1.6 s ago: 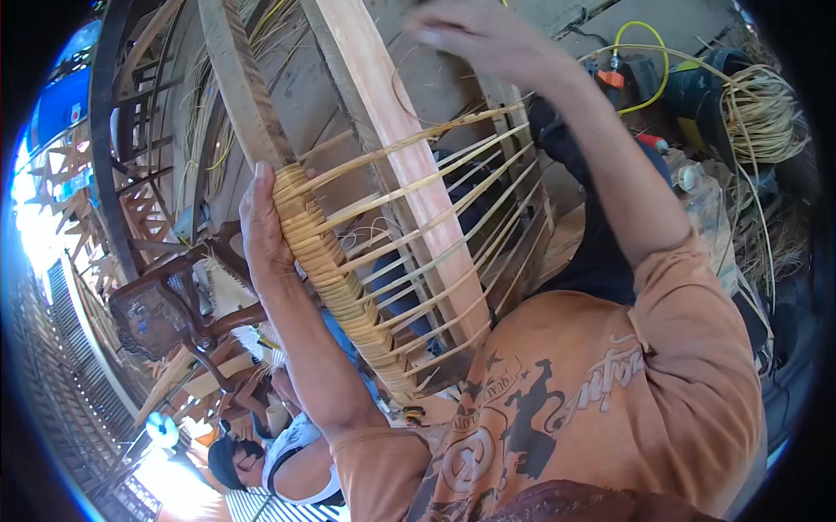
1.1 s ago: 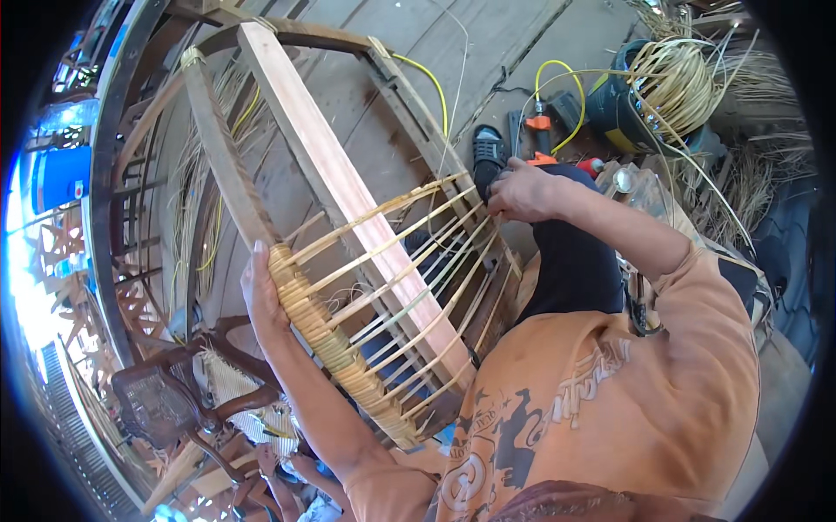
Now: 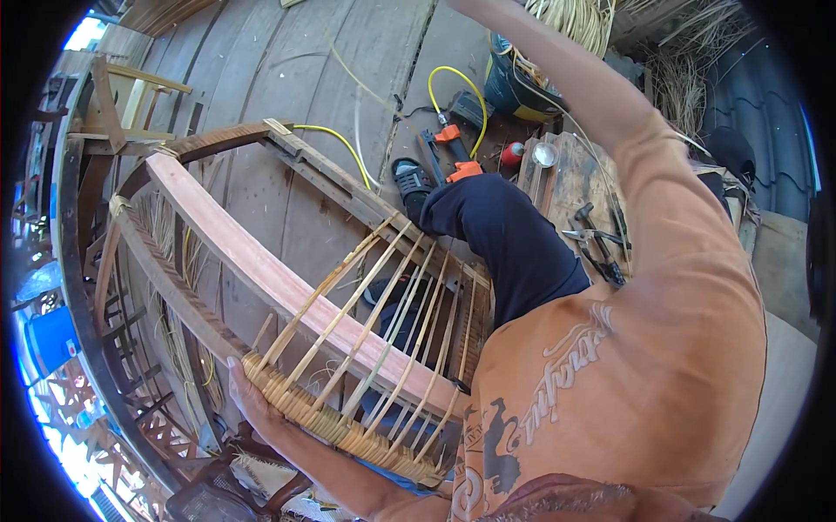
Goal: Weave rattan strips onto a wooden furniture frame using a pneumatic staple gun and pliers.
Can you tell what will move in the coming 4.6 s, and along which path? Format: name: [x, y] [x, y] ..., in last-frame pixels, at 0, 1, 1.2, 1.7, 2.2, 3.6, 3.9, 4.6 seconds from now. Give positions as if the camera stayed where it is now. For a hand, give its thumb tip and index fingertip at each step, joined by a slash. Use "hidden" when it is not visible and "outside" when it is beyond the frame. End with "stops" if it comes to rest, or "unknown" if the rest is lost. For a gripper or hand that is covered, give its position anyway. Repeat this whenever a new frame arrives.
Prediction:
wooden furniture frame with rattan weave: [287, 287] [282, 291] [271, 281] [278, 287] [291, 320] [319, 327] [310, 322] [312, 322]
long rattan strip: [355, 78] [355, 78] [355, 78] [280, 135] [166, 273] [376, 244] [340, 200] [222, 230]
left hand: [227, 360]/[248, 360] [243, 360]/[253, 358] [241, 373]/[252, 370] [247, 407]/[253, 402] [233, 355]/[250, 349] [229, 355]/[244, 347] [226, 354]/[244, 347] [234, 346]/[251, 346]
right hand: outside [251, 135]/[254, 125] [303, 125]/[299, 118] [345, 145]/[348, 143] [193, 280]/[186, 275] [663, 50]/[653, 38] [618, 22]/[614, 28] [254, 252]/[270, 252]

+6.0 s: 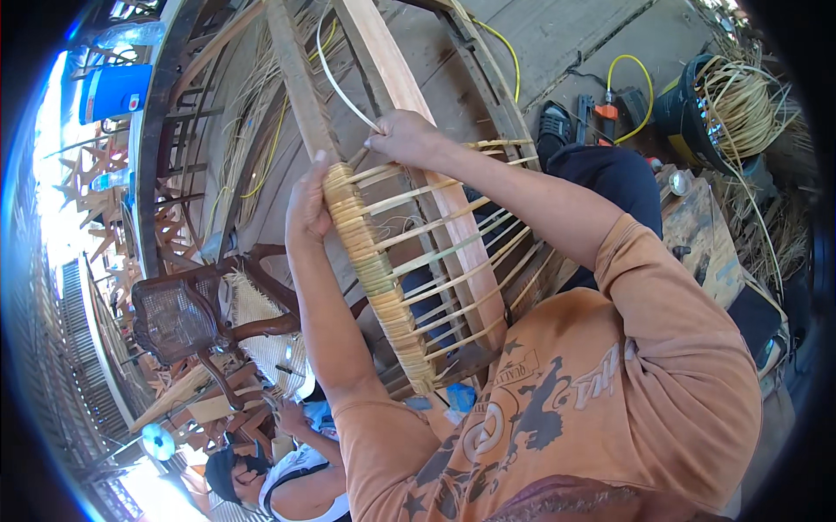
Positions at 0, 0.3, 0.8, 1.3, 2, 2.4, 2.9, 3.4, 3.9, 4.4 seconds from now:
wooden furniture frame with rattan weave: [425, 163] [431, 171] [431, 180] [430, 170] stops
long rattan strip: [333, 81] [378, 40] [343, 67] [345, 62] [256, 105] [261, 96] [253, 78] [263, 105] [254, 108] [271, 117]
short rattan strip end: [358, 157] [358, 157] [358, 157] [332, 157] [298, 158] [304, 169] [311, 183] [318, 197] hidden hidden
knife with dark handle: hidden hidden hidden hidden hidden hidden [707, 242] [618, 126] [309, 145] [374, 173]
left hand: [322, 154]/[338, 163] [314, 158]/[338, 163] [308, 160]/[343, 161] [312, 167]/[337, 166] [306, 176]/[286, 166] [295, 173]/[298, 175] [280, 190]/[270, 194] [289, 195]/[307, 213] [308, 185]/[313, 177] [320, 181]/[330, 182]
right hand: [368, 143]/[378, 150] [375, 92]/[369, 105] [367, 115]/[377, 120] [370, 111]/[360, 108] [318, 134]/[312, 137] [371, 55]/[358, 49] [699, 258]/[706, 261] [622, 105]/[606, 90] [297, 174]/[296, 163] [340, 147]/[339, 131]

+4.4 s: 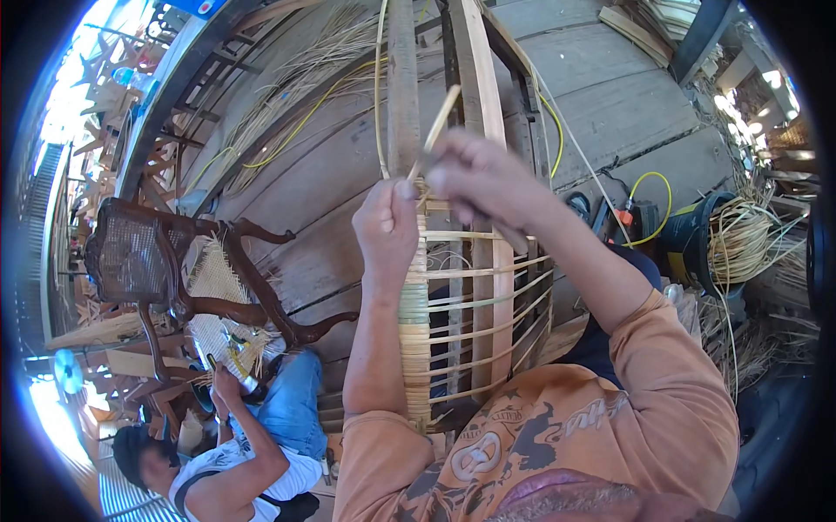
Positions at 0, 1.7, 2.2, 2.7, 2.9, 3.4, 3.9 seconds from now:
long rattan strip: [379, 91] [387, 95] [378, 101] [386, 109] stops
knife with dark handle: [470, 202] [603, 104] [429, 178] [584, 81] [500, 150] [435, 190] [483, 133]
left hand: [399, 184]/[403, 190] [392, 200]/[396, 207] [391, 198]/[396, 195] [401, 201]/[403, 206] [387, 200]/[390, 201] [385, 201]/[387, 194] [394, 209]/[396, 204]
right hand: [454, 161]/[447, 144] [596, 74]/[585, 73] [407, 195]/[403, 172] [571, 61]/[559, 63] [479, 156]/[469, 135] [421, 210]/[410, 170] [462, 98]/[456, 104]

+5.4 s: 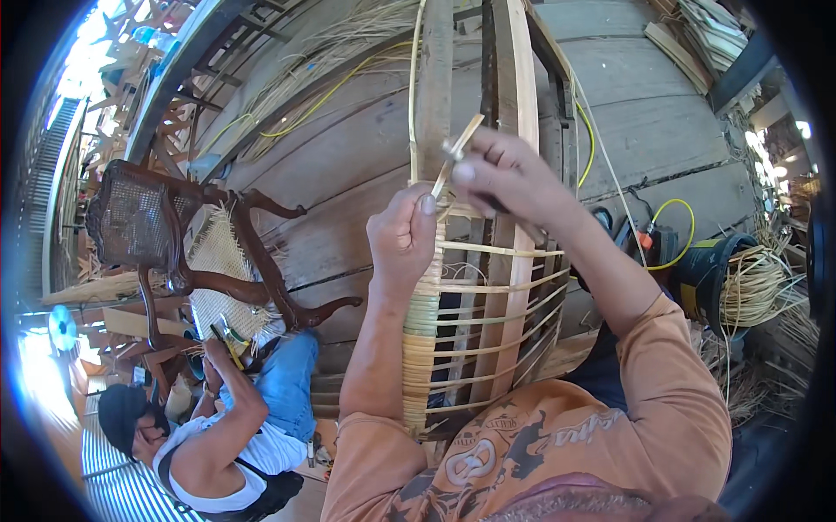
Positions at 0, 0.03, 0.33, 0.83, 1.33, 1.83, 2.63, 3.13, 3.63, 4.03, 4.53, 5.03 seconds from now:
wooden furniture frame with rattan weave: [509, 241] [509, 241] [509, 241] [509, 241] [509, 241] [509, 241] [509, 241] [509, 241] [509, 241] [514, 240] [507, 223] [503, 223]
long rattan strip: [413, 91] [414, 93] [414, 95] [398, 96] [389, 108] [412, 77] [417, 96] [456, 36] [431, 13] [501, 73] [574, 106] [546, 95]
short rattan strip end: hidden hidden hidden hidden hidden hidden hidden hidden [459, 154] [458, 86] [505, 169] [505, 169]
knife with dark handle: [490, 198] [495, 195] [511, 177] [542, 139] [702, 333] hidden hidden hidden [682, 364] stops
left hand: [428, 196]/[429, 189] [429, 196]/[430, 189] [442, 196]/[444, 189] [455, 188]/[458, 178] [439, 198]/[438, 195] [435, 201]/[436, 192] [436, 207]/[435, 203] [501, 142]/[484, 139] [477, 124]/[480, 114] [399, 171]/[412, 189] [393, 174]/[418, 184] [394, 175]/[422, 183]
right hand: [458, 172]/[445, 163] [464, 166]/[452, 160] [480, 157]/[484, 154] [551, 113]/[554, 90] [703, 323]/[704, 330] [631, 211]/[624, 175] [725, 257]/[729, 258] [498, 152]/[489, 114] [437, 174]/[433, 182] [488, 140]/[471, 157] [563, 119]/[545, 122] [520, 113]/[516, 116]

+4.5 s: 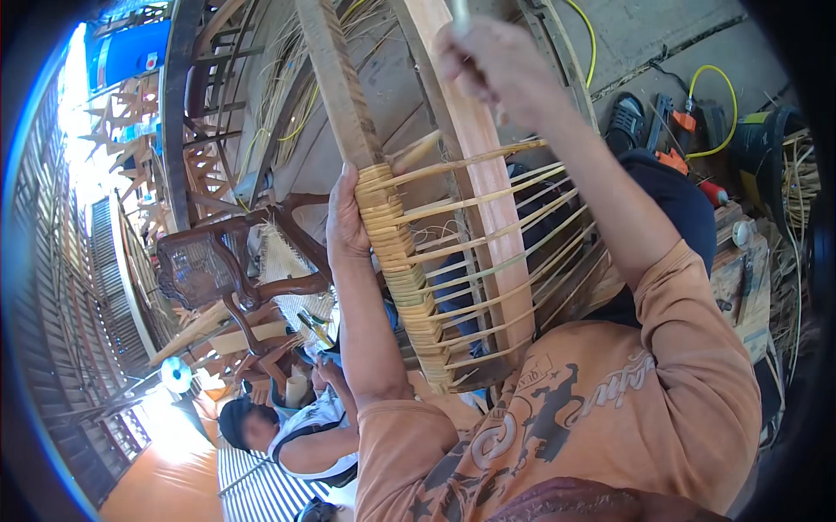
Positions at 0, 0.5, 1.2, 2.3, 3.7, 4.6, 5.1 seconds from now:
long rattan strip: [461, 16] [430, 21] [546, 46] [408, 1] [320, 108] [305, 88] [316, 87]
short rattan strip end: [415, 151] [415, 151] [415, 151] [361, 78] [283, 132] [277, 131] [286, 128]
small glue applicator stick: hidden hidden hidden hidden [773, 303] [753, 245] [749, 231]
left hand: [346, 165]/[380, 157] [347, 165]/[383, 156] [350, 158]/[378, 158] [421, 122]/[419, 126] [362, 128]/[368, 140] [353, 125]/[360, 134] [360, 125]/[368, 126]
right hand: [451, 40]/[439, 52] [408, 59]/[412, 61] [520, 72]/[506, 81] [391, 31]/[392, 40] [589, 181]/[584, 160] [753, 248]/[751, 241] [751, 233]/[749, 232]

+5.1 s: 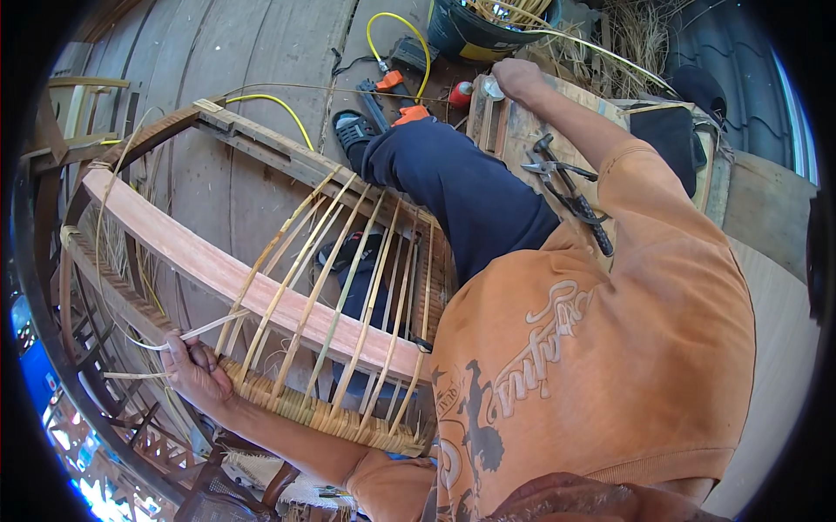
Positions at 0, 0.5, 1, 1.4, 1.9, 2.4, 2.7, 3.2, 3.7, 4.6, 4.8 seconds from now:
long rattan strip: [131, 337] [132, 335] [130, 334] [131, 333] [131, 333] [143, 316] [149, 315] [164, 311] [157, 316] [145, 324] [137, 317]
short rattan strip end: [136, 376] [135, 374] [135, 373] [134, 374] [134, 373] [134, 350] [145, 330] [160, 310] [150, 326] [134, 359] [128, 355]
small glue applicator stick: [496, 78] [499, 82] [494, 76] [492, 78] [493, 81] [407, 109] [302, 158] [235, 344] [245, 333] [481, 53] hidden
left hand: [170, 339]/[176, 335] [168, 338]/[175, 333] [169, 339]/[176, 336] [168, 339]/[175, 335] [169, 339]/[176, 335] [175, 319]/[178, 320] [182, 314]/[190, 315] [182, 308]/[191, 310] unknown
right hand: [501, 77]/[501, 78] [513, 80]/[511, 83] [503, 74]/[503, 75] [499, 79]/[498, 77] [506, 79]/[505, 78] [526, 68]/[520, 67] [347, 121]/[327, 122] [262, 262]/[245, 282] [275, 258]/[258, 277] [506, 64]/[502, 56] [516, 82]/[512, 67]

